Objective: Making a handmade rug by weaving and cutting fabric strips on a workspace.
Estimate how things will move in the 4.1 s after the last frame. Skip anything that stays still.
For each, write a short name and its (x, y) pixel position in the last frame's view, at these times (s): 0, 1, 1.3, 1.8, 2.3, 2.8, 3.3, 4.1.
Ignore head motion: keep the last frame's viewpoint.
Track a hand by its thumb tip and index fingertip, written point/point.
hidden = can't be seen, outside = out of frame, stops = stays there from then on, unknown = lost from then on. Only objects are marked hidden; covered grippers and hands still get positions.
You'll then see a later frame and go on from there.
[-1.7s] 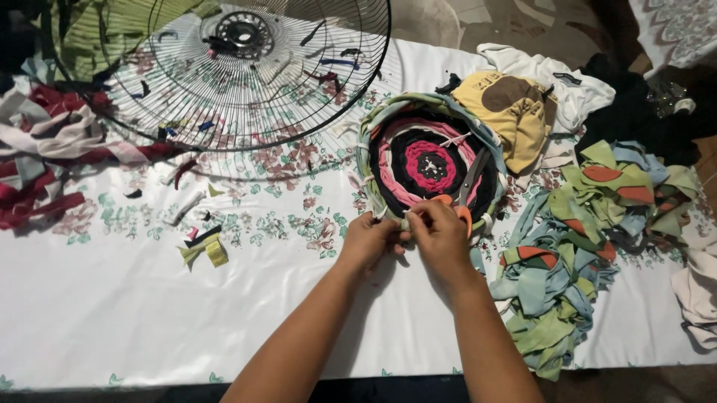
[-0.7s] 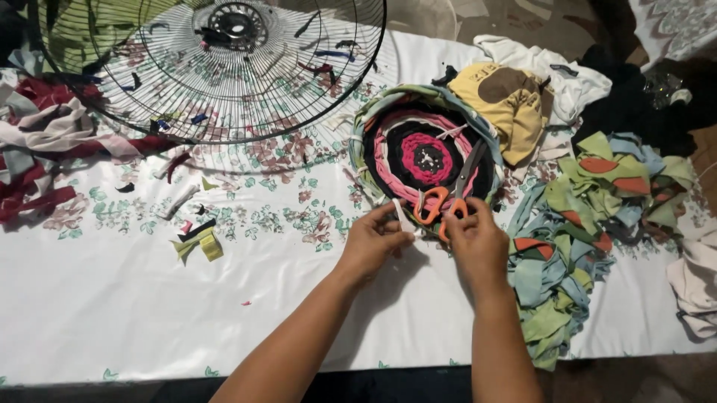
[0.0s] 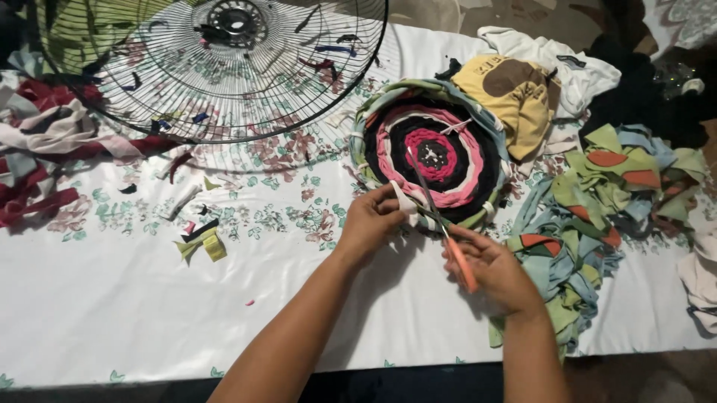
orange-handled scissors: (446, 232) (458, 269) (459, 270) (460, 272) (459, 273) (462, 281) stops
left hand: (408, 212)/(403, 183) (406, 210)/(403, 176) (407, 211)/(405, 175) (410, 207)/(407, 180) (418, 217)/(412, 185) (400, 202)/(394, 191) (399, 201)/(393, 190) (401, 211)/(394, 183)
right hand: (456, 267)/(453, 234) (463, 291)/(457, 262) (462, 289)/(454, 264) (464, 298)/(454, 271) (464, 294)/(454, 269) (463, 302)/(453, 280) (462, 304)/(452, 282) (466, 305)/(455, 286)

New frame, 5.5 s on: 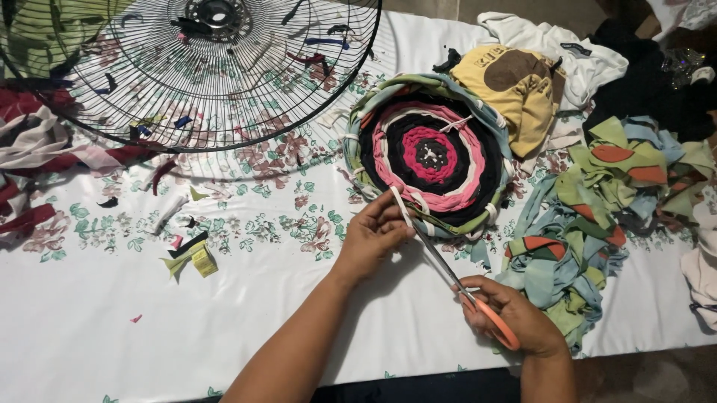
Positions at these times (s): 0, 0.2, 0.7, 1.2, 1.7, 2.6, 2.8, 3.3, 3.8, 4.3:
orange-handled scissors: (462, 289) (462, 289) (461, 291) (464, 204) (451, 193) (440, 203) (442, 202) (447, 206) (447, 211) (443, 219)
white fabric strip: (403, 209) (405, 211) (393, 205) (406, 212) (405, 218) (410, 228) (415, 230) stops
left hand: (409, 233)/(399, 186) (411, 235)/(403, 187) (398, 214)/(402, 196) (411, 232)/(409, 199) (407, 239)/(410, 202) (405, 228)/(406, 227) (408, 232)/(411, 226) (407, 234)/(416, 228) (416, 245)/(422, 217) (413, 240)/(418, 213)
right hand: (466, 318)/(454, 293) (465, 320)/(454, 292) (466, 318)/(457, 293) (435, 238)/(449, 216) (426, 222)/(437, 194) (418, 235)/(430, 209) (420, 237)/(432, 209) (426, 237)/(435, 212) (430, 242)/(437, 211) (426, 248)/(434, 220)

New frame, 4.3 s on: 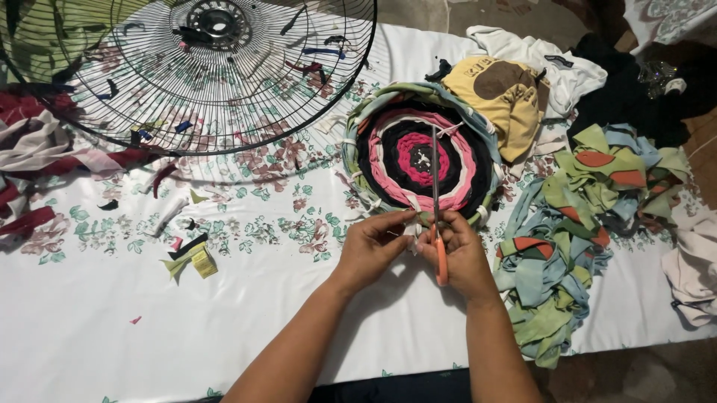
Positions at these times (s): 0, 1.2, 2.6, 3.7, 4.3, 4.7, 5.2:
orange-handled scissors: (437, 218) (438, 220) (466, 281) (443, 280) (440, 286) stops
white fabric strip: (413, 234) (414, 230) (395, 203) (406, 215) (402, 208) (409, 214) (411, 216)
left hand: (408, 239)/(412, 213) (410, 236)/(414, 211) (395, 220)/(391, 183) (407, 232)/(402, 188) (398, 217)/(399, 192) (408, 235)/(383, 175) (414, 245)/(384, 174)
right hand: (421, 247)/(428, 220) (419, 251)/(432, 223) (478, 306)/(452, 288) (437, 302)/(431, 289) (433, 301)/(428, 295) stops

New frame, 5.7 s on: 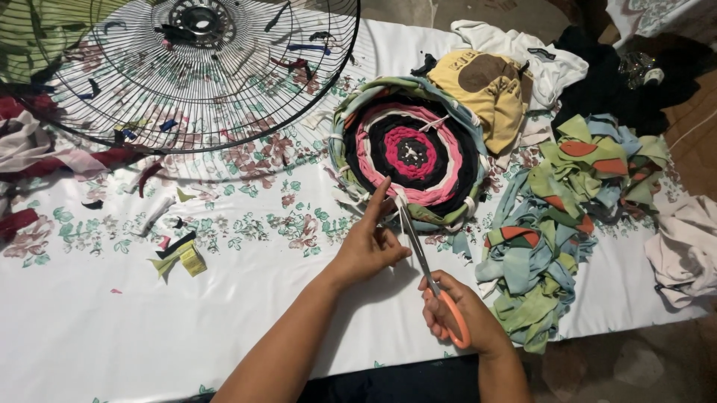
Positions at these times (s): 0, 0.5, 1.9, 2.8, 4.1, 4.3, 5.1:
orange-handled scissors: (431, 282) (432, 293) (433, 297) (431, 304) (432, 307) stops
white fabric strip: (401, 214) (381, 203) (400, 218) (396, 229) (386, 225) stops
left hand: (405, 254)/(385, 177) (365, 198)/(382, 210) (400, 241)/(371, 174) (396, 255)/(380, 178) (386, 246)/(384, 184) (384, 247)/(381, 180) (390, 242)/(392, 194)
right hand: (422, 297)/(420, 293) (426, 308)/(423, 305) (424, 313)/(421, 306) (422, 320)/(420, 313) (417, 335)/(425, 306) (418, 334)/(430, 302) (426, 332)/(422, 317)

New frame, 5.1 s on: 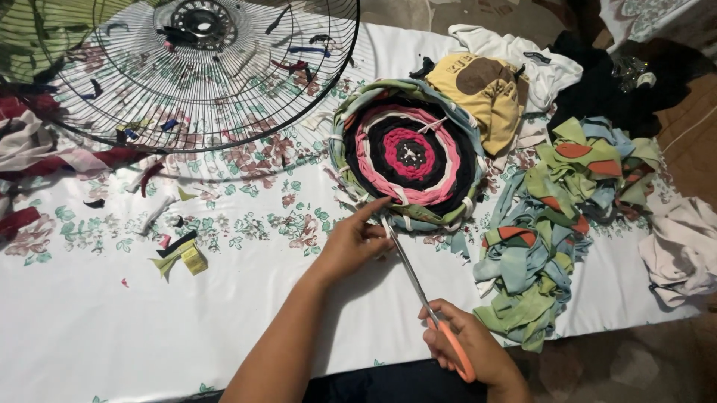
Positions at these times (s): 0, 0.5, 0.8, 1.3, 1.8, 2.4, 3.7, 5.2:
orange-handled scissors: (431, 313) (427, 312) (428, 310) (431, 300) (408, 209) (413, 205) (439, 211) (397, 229)
left hand: (388, 244)/(389, 197) (389, 254)/(378, 182) (388, 247)/(380, 184) (380, 222)/(381, 201) (381, 235)/(376, 208) (384, 238)/(382, 213) (373, 242)/(377, 232) (376, 232)/(380, 228)
right hand: (424, 334)/(420, 319) (414, 333)/(416, 314) (414, 330)/(419, 311) (422, 321)/(419, 311) (388, 233)/(398, 215) (391, 231)/(403, 209) (413, 235)/(426, 218) (377, 264)/(384, 237)

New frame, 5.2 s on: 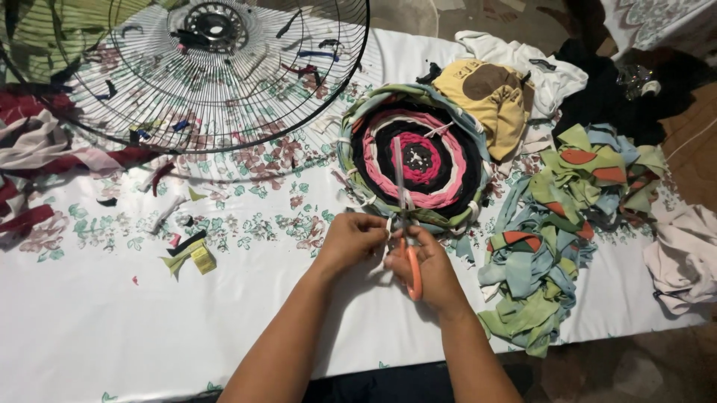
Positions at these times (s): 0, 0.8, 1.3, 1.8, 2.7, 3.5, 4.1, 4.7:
orange-handled scissors: (404, 229) (422, 215) (429, 217) (427, 221) (431, 232) (470, 305) (440, 308) (433, 311)
left hand: (383, 232)/(387, 228) (389, 233)/(388, 237) (391, 237)/(394, 231) (389, 235)/(386, 237) (387, 228)/(387, 233) (393, 231)/(400, 238) (396, 247)/(403, 246) (397, 249)/(401, 248)
right hand: (384, 263)/(391, 237) (398, 239)/(410, 221) (404, 234)/(415, 220) (405, 246)/(415, 224) (413, 263)/(421, 240) (473, 321)/(460, 322) (435, 322)/(428, 324) (428, 321)/(420, 323)

